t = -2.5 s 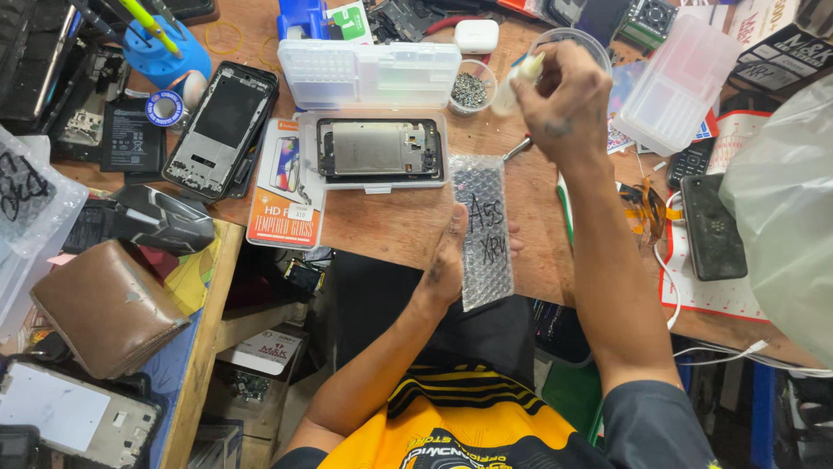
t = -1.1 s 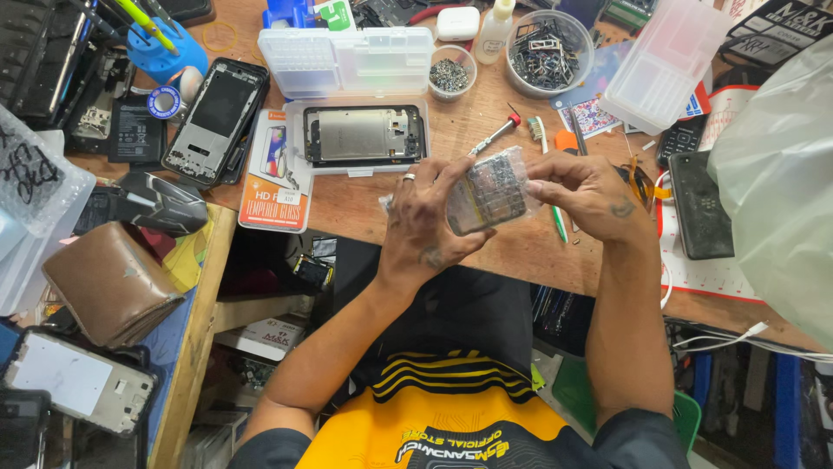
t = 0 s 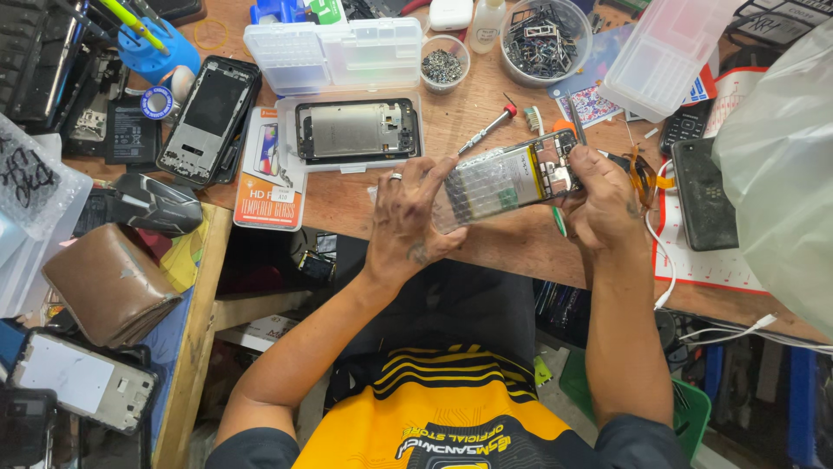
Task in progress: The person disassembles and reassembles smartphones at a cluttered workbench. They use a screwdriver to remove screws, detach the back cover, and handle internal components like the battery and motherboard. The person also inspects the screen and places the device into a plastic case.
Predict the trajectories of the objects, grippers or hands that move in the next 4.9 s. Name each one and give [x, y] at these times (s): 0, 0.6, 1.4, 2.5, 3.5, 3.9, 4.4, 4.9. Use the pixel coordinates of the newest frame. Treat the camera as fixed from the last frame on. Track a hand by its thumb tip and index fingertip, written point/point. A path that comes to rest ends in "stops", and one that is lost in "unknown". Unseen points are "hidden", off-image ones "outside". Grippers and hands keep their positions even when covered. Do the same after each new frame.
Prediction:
bubble wrap pouch: [466, 194] [439, 206] [417, 204] stops
Oppo smartphone without back cover: [513, 177] [571, 158] [532, 212] [518, 216] [497, 192] stops
left hand: [462, 236]/[453, 156] [451, 242]/[430, 167] [487, 201]/[510, 224] [503, 219]/[507, 230] [525, 240]/[476, 177] stops
right hand: [576, 152]/[555, 152] [594, 167]/[617, 125] [559, 210]/[557, 158] [534, 205]/[537, 142] [532, 211]/[526, 204] stops

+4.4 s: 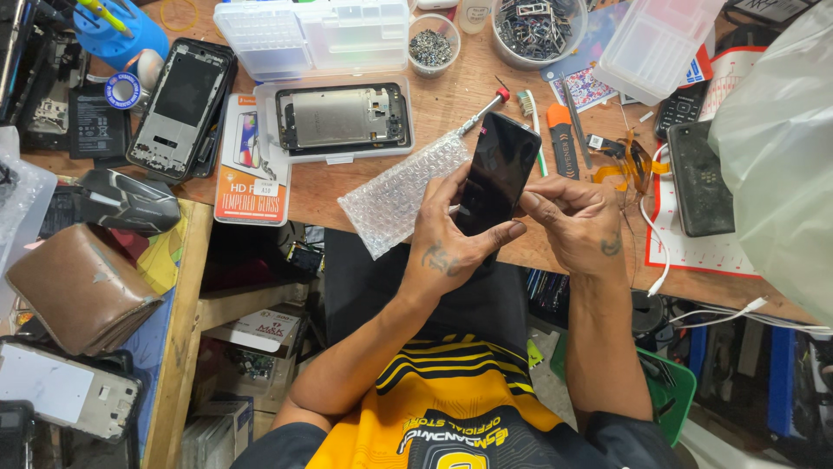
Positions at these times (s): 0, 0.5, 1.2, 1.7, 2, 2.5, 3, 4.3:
Oppo smartphone without back cover: [495, 182] [494, 182] [491, 181] [492, 177] [478, 194] [481, 197] [470, 194] [471, 193]
left hand: [526, 233]/[476, 164] [523, 231]/[473, 164] [522, 227]/[471, 163] [524, 224]/[463, 158] [479, 229]/[492, 175] [486, 231]/[487, 176] [495, 227]/[478, 183] [500, 227]/[464, 173]
right hand: [530, 201]/[524, 195] [530, 197]/[524, 195] [526, 195]/[519, 190] [532, 191]/[522, 186] [507, 211]/[509, 179] [501, 205]/[495, 169] [499, 195]/[495, 168] [505, 193]/[500, 170]

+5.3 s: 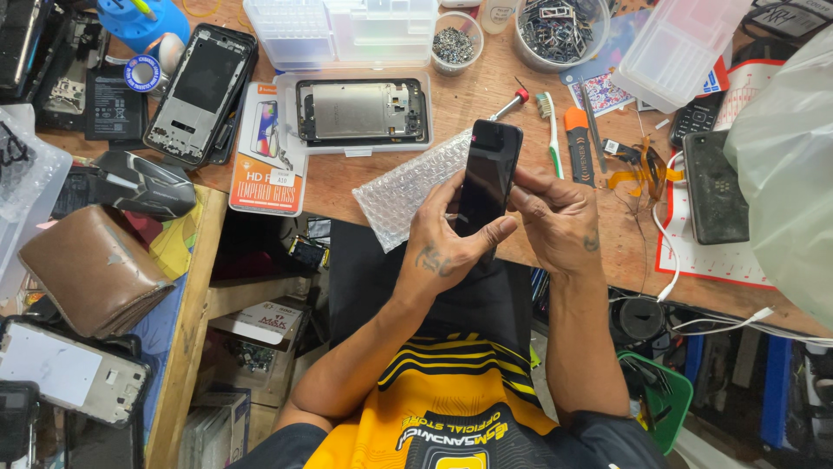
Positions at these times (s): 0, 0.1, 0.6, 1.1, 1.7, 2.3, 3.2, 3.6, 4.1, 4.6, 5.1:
Oppo smartphone without back cover: [487, 190] [487, 190] [487, 190] [487, 189] [489, 190] [487, 189] [483, 205] stops
left hand: [515, 225]/[475, 170] [516, 226]/[474, 170] [517, 228]/[472, 170] [518, 227]/[476, 171] [521, 225]/[481, 169] [520, 224]/[481, 167] [447, 211]/[509, 195] [447, 214]/[502, 206] [443, 204]/[495, 205] [478, 205]/[498, 184] [446, 205]/[499, 199]
right hand: [517, 192]/[513, 170] [516, 192]/[514, 171] [518, 192]/[515, 173] [519, 192]/[515, 172] [522, 192]/[517, 170] [519, 191]/[516, 170] [527, 191]/[536, 181] [512, 195]/[521, 187] [495, 209]/[498, 174] [503, 201]/[503, 163] [506, 194]/[517, 178]

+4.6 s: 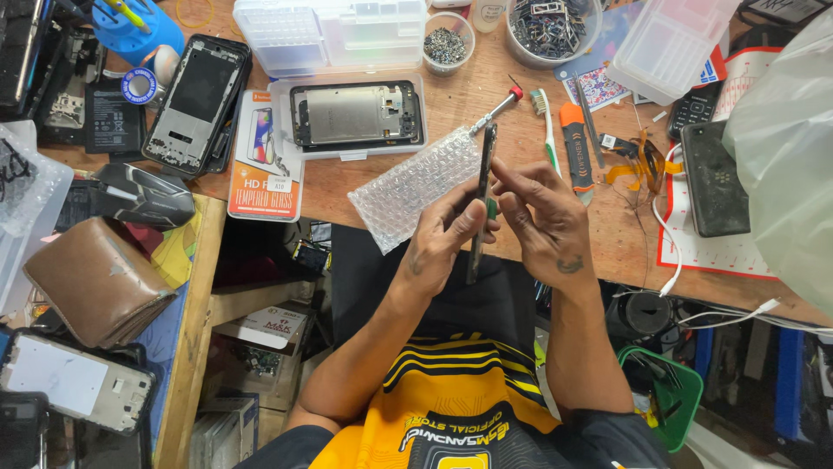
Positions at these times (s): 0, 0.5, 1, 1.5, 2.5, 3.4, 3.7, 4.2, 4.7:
Oppo smartphone without back cover: [482, 205] [476, 206] [479, 211] [481, 215] [481, 216] [479, 168] [487, 166] stops
left hand: [474, 204]/[494, 182] [442, 205]/[495, 197] [445, 209]/[500, 205] [448, 209]/[503, 205] [443, 208]/[504, 207] [483, 179]/[460, 147] [478, 180]/[480, 178] stops
right hand: [498, 199]/[497, 161] [502, 192]/[512, 176] [509, 195]/[513, 177] [510, 204]/[520, 188] [518, 192]/[525, 162] [497, 209]/[501, 177] [513, 196]/[513, 171] [513, 196]/[511, 174] [509, 198]/[509, 177]

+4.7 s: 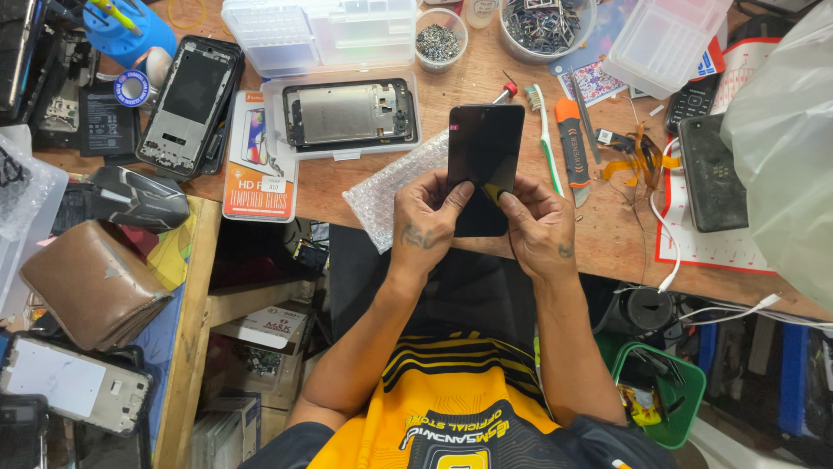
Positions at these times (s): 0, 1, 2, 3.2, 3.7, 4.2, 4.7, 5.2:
Oppo smartphone without back cover: [482, 171] [483, 172] [482, 187] [482, 184] [484, 181] [475, 187] [468, 194] [457, 201]
left hand: [474, 182]/[474, 183] [475, 185]/[474, 187] [477, 143]/[480, 148] [475, 131]/[482, 128] [512, 200]/[472, 137] [505, 205]/[476, 144] [456, 196]/[489, 170] [417, 197]/[485, 186]
right hand: [505, 198]/[504, 176] [506, 200]/[505, 177] [504, 211]/[502, 191] [507, 209]/[506, 188] [494, 216]/[508, 187] [512, 189]/[507, 179] [504, 193]/[505, 178] [493, 188]/[503, 177]

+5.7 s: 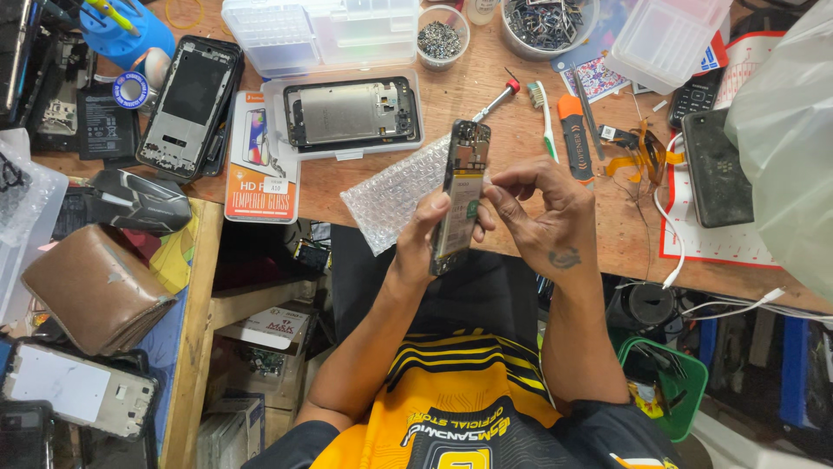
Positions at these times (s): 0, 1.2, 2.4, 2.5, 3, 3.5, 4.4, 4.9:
left hand: [438, 196]/[485, 185] [510, 222]/[424, 139] [503, 219]/[426, 138] [502, 219]/[421, 140] [503, 223]/[446, 147] [496, 230]/[472, 164] [454, 205]/[487, 179] [422, 207]/[487, 190]
right hand: [487, 191]/[497, 178] [501, 185]/[504, 181] [498, 190]/[499, 191] [498, 188]/[501, 191] [501, 191]/[502, 196] [502, 196]/[501, 197] [503, 195]/[501, 186] [496, 193]/[498, 178]

